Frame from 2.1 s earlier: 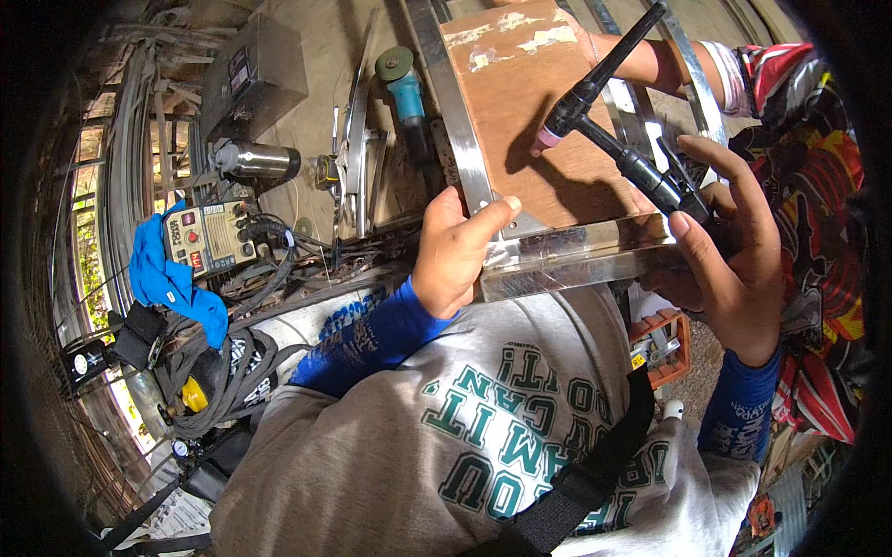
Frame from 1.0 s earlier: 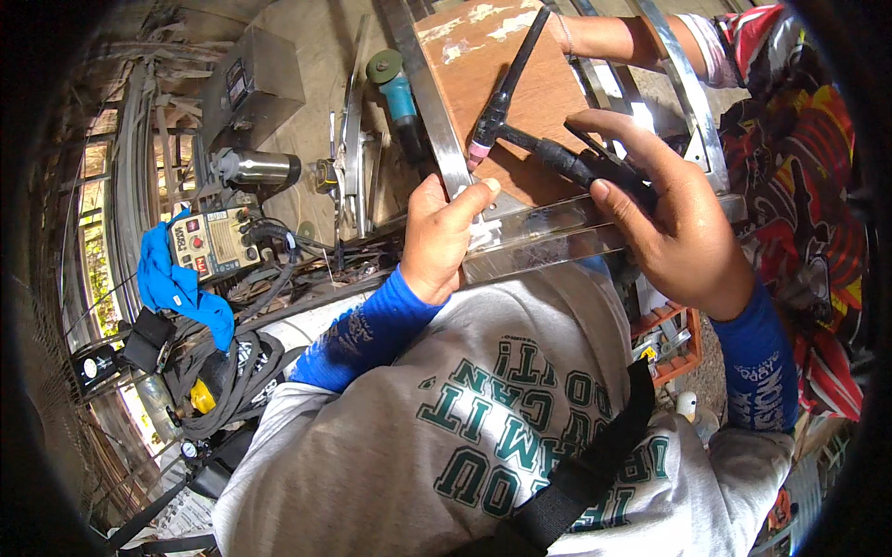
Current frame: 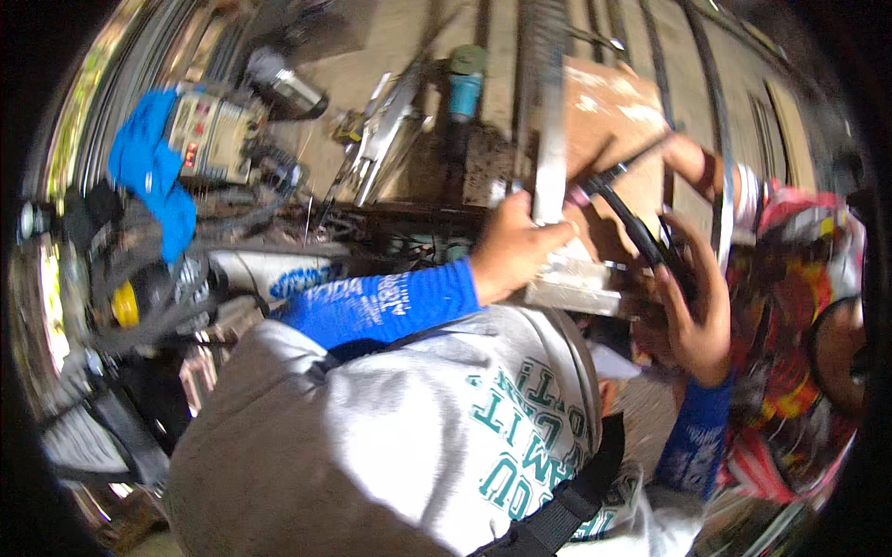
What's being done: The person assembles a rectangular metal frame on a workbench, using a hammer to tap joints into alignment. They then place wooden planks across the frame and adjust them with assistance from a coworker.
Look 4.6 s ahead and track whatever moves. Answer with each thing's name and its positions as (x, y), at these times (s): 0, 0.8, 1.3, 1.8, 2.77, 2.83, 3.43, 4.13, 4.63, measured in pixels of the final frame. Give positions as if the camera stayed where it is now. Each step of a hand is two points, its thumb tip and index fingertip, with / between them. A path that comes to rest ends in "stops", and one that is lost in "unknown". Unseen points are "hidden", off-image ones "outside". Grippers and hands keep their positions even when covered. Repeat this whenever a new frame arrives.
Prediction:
black TIG welding torch with pink nozzle: (624, 216) (668, 221) (645, 208) (633, 213) (671, 211) (675, 214) (644, 211) (625, 212) (662, 216)
rectangular stainless steel frame: (613, 97) (569, 83) (635, 120) (637, 132) (559, 84) (558, 86) (624, 104) (622, 114) (557, 76)
left hand: (572, 230)/(568, 213) (609, 230)/(584, 220) (574, 228)/(569, 216) (569, 227)/(567, 206) (621, 229)/(593, 213) (622, 226)/(592, 212) (577, 227)/(565, 214) (573, 229)/(569, 208) (620, 242)/(583, 215)
right hand: (666, 268)/(674, 219) (691, 277)/(711, 228) (674, 270)/(695, 221) (670, 266)/(679, 220) (702, 269)/(710, 219) (706, 266)/(714, 217) (674, 270)/(693, 222) (661, 269)/(671, 222) (694, 279)/(698, 231)

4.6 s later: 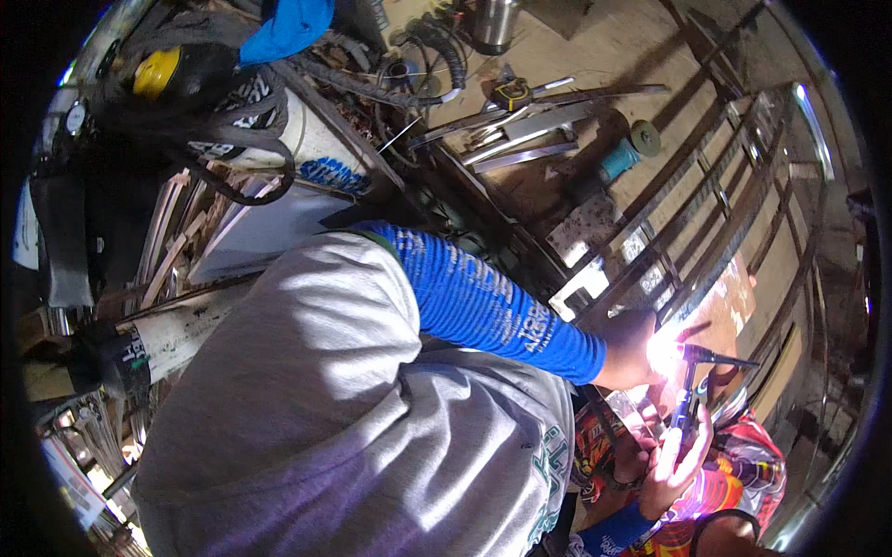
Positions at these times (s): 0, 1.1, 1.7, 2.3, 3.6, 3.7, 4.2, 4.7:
black TIG welding torch with pink nozzle: (689, 382) (705, 389) (706, 387) (704, 398) (697, 431) (695, 433) (629, 482) (600, 458)
rectangular stainless steel frame: (711, 237) (716, 280) (718, 269) (741, 240) (710, 298) (706, 300) (722, 250) (722, 250)
left hand: (650, 375)/(640, 335) (635, 346)/(633, 333) (604, 341)/(605, 341) (603, 346)/(607, 344) (619, 344)/(615, 349) (614, 348)/(611, 351) (629, 274)/(605, 291) (744, 242)/(751, 213)
right hand: (678, 436)/(700, 409) (685, 434)/(713, 416) (675, 438)/(711, 428) (668, 439)/(696, 432) (656, 453)/(673, 455) (653, 454)/(669, 456) (593, 457)/(612, 466) (585, 436)/(586, 439)

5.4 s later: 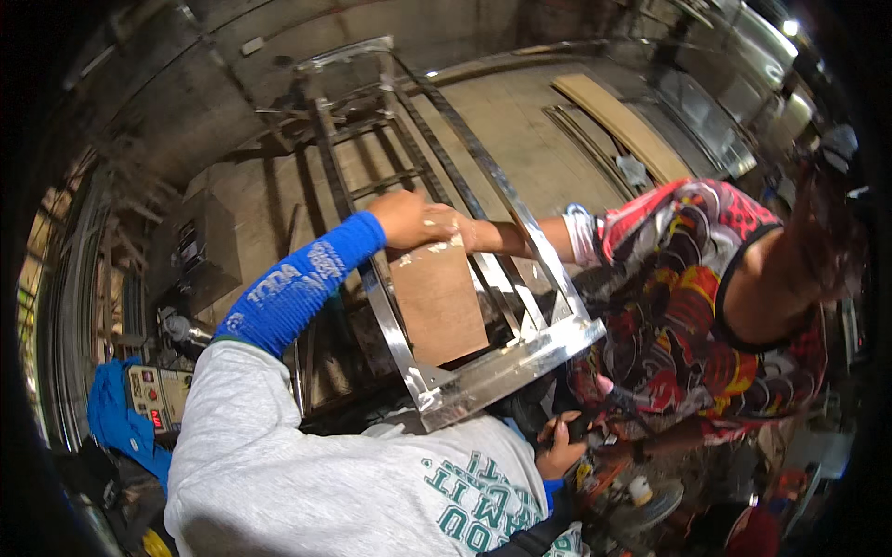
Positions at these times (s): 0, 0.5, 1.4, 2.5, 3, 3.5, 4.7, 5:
black TIG welding torch with pink nozzle: (596, 407) (587, 404) (638, 384) (598, 334) (600, 357) (596, 349) stops
small brown plywood board: (438, 295) (404, 178) (515, 134) (521, 184) stops
left hand: (453, 234)/(414, 204) (388, 123)/(365, 137) (515, 119)/(503, 120) (493, 333)/(513, 326) (528, 335)/(547, 333) (505, 326)/(525, 327) (535, 341)/(556, 336) (500, 328)/(525, 325)
right hand: (561, 423)/(562, 420) (556, 421)/(564, 417) (605, 395)/(611, 387) (569, 364)/(570, 360) (570, 381)/(569, 377) (569, 377)/(568, 376) (563, 367)/(563, 366) (563, 372)/(562, 372)

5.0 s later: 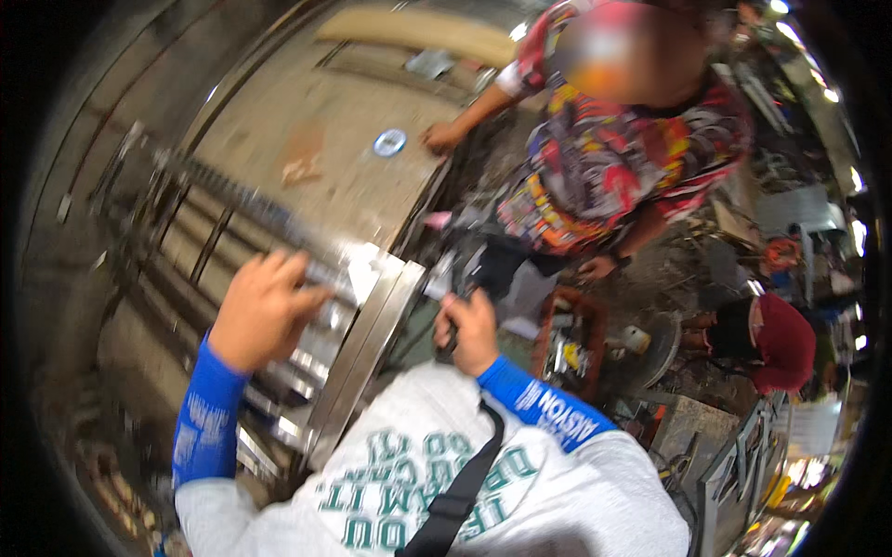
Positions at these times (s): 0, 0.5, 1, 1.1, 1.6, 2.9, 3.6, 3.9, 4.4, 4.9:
black TIG welding torch with pink nozzle: (461, 258) (464, 270) (469, 277) (464, 285) (466, 288) (383, 191) (371, 180) (376, 181) (387, 181) (376, 176)
left hand: (313, 311)/(333, 291) (303, 314)/(291, 299) (306, 286)/(329, 269) (329, 281)/(358, 271) (333, 274)/(355, 267) (206, 388)/(201, 368) (414, 403)/(408, 405) (405, 429)/(395, 432) (343, 430)/(341, 430) (355, 426)/(352, 430)
right hand: (447, 300)/(449, 298) (443, 310)/(448, 308) (451, 309)/(456, 307) (456, 313)/(459, 312) (461, 315)/(463, 315) (406, 212)/(407, 192) (401, 200)/(404, 174) (416, 206)/(414, 181) (451, 235)/(458, 220) (463, 301)/(458, 289)

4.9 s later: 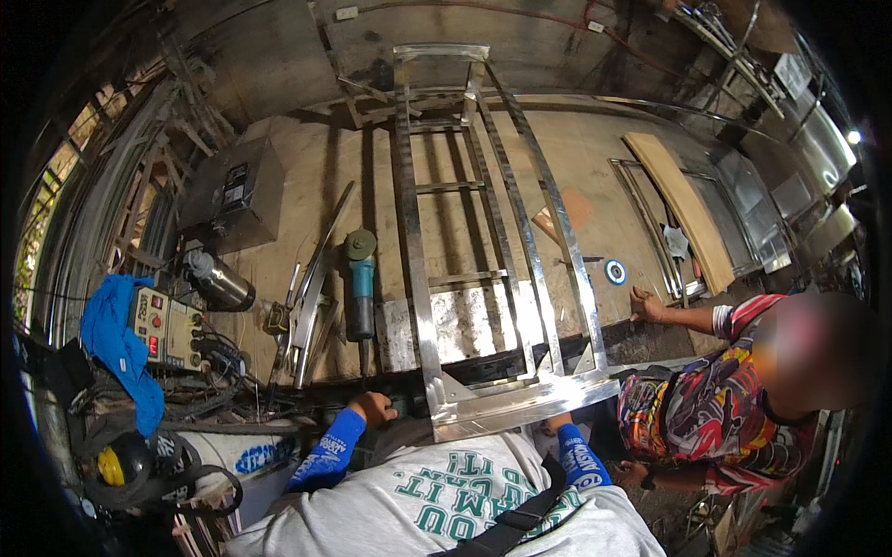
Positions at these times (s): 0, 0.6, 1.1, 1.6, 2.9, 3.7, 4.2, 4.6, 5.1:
rectangular stainless steel frame: (481, 230) (484, 240) (498, 245) (498, 240) (507, 256) (525, 260) (525, 260) (501, 248) (480, 260)
left hand: (397, 412)/(386, 410) (426, 254)/(431, 257) (429, 254)/(429, 255) (428, 256)/(427, 253) (430, 255)/(430, 252) (420, 254)/(417, 167) (408, 184)/(413, 128) (420, 139)/(402, 141) (424, 151)/(406, 156)
right hand: (538, 411)/(542, 400) (627, 380)/(625, 372) (621, 371)/(616, 345) (620, 379)/(621, 344) (620, 379)/(624, 350) (641, 369)/(649, 311) (503, 388)/(527, 371) (518, 386)/(522, 395) (599, 340)/(601, 349)

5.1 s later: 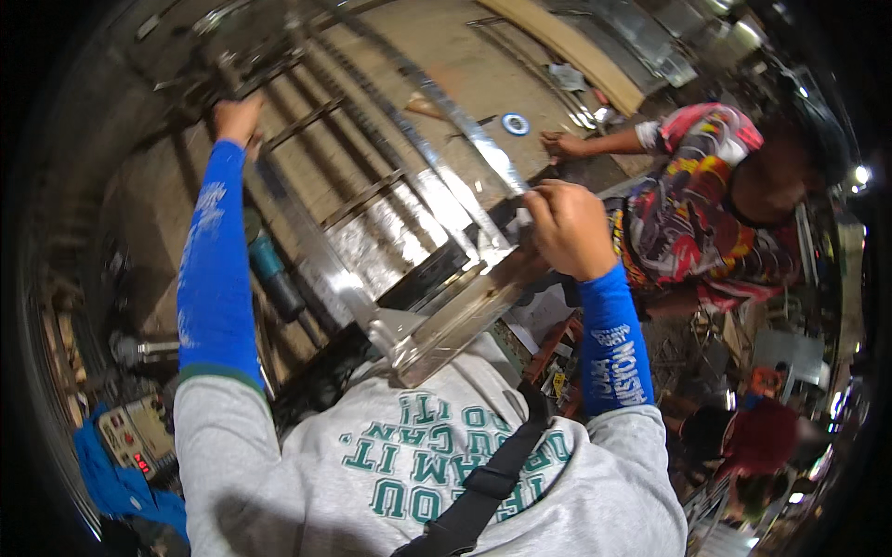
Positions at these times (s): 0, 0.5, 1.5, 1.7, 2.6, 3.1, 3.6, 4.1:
rectangular stainless steel frame: (362, 174) (368, 163) (370, 168) (370, 164) (346, 160) (354, 146) stops
left hand: (258, 98)/(244, 114) (260, 99)/(236, 113) (244, 108)/(223, 116) (241, 109)/(219, 115) (225, 123)/(196, 131) (234, 127)/(201, 133) (245, 123)/(214, 130) (249, 119)/(208, 128)
right hand: (534, 200)/(540, 208) (466, 282)/(480, 287) (463, 316)/(474, 318) (463, 323)/(478, 325) (380, 102)/(396, 93) (382, 98)/(385, 90) (394, 97)/(393, 85) (400, 94)/(399, 86)

